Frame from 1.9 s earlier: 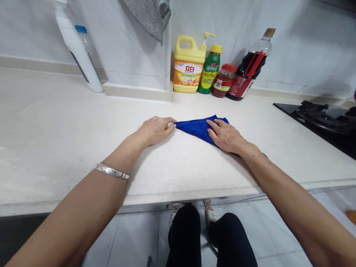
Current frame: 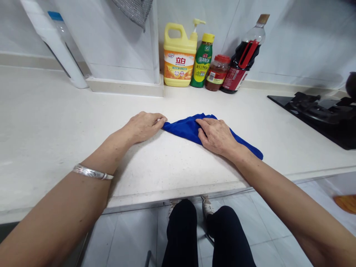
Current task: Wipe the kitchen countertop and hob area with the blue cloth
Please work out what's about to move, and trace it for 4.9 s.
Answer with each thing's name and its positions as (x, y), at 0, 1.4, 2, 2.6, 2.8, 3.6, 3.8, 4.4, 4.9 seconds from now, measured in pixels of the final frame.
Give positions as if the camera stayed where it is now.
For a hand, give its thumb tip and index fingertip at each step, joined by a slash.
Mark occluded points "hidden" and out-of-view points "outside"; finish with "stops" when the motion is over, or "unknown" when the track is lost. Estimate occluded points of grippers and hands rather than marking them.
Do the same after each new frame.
blue cloth: (201, 130) (212, 117) (236, 120) (250, 139) (247, 146) (179, 124) (180, 115) (213, 104) (258, 121)
left hand: (164, 120)/(166, 122) (163, 121)/(165, 120) (163, 121)/(165, 122) (163, 120)/(164, 122) (163, 120)/(164, 121) (154, 104)/(158, 112) (158, 110)/(162, 118) (159, 115)/(163, 125) (159, 116)/(163, 124)
right hand: (200, 129)/(196, 121) (210, 115)/(210, 108) (235, 118)/(235, 112) (252, 139)/(247, 129) (249, 148)/(243, 135) (171, 124)/(168, 113) (171, 114)/(170, 106) (206, 100)/(206, 96) (251, 118)/(249, 112)

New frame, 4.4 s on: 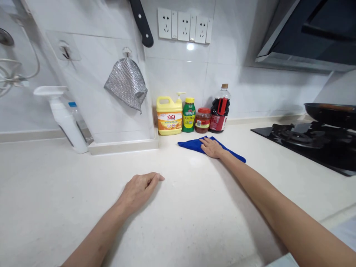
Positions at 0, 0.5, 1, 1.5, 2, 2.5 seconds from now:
blue cloth: (208, 146) (255, 157) (272, 191) (193, 205) (177, 156) (189, 144)
right hand: (201, 145)/(201, 140) (247, 155)/(243, 149) (269, 193)/(258, 177) (192, 212)/(180, 188) (169, 157)/(166, 150) (182, 143)/(181, 138)

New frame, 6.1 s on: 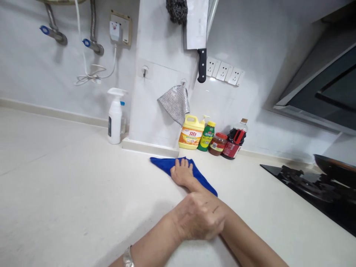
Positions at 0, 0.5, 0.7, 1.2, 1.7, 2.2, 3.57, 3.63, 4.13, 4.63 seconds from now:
blue cloth: (182, 170) (162, 189) (169, 188) (164, 199) (153, 189) (159, 167) (10, 225) (20, 231) (149, 266) (181, 197)
left hand: (224, 215)/(218, 218) (177, 170)/(180, 169) (175, 171)/(174, 165) (186, 203)/(175, 184) (172, 188)/(164, 174) (178, 165)/(167, 157) (58, 219)/(62, 193) (61, 224)/(66, 196) (157, 262)/(171, 220) (196, 201)/(189, 182)
right hand: (173, 167)/(177, 160) (163, 195)/(153, 183) (204, 183)/(195, 176) (221, 185)/(212, 183) (217, 186)/(208, 186) (212, 187)/(205, 185) (215, 187)/(208, 187) stops

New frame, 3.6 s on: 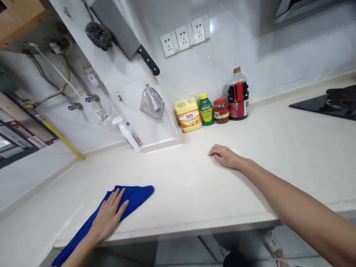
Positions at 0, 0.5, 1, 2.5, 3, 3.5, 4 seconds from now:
blue cloth: (111, 208) (161, 213) (184, 172) hidden (106, 187) (122, 178) (161, 170)
left hand: (125, 203)/(123, 190) (169, 212)/(172, 189) (196, 172)/(192, 159) unknown

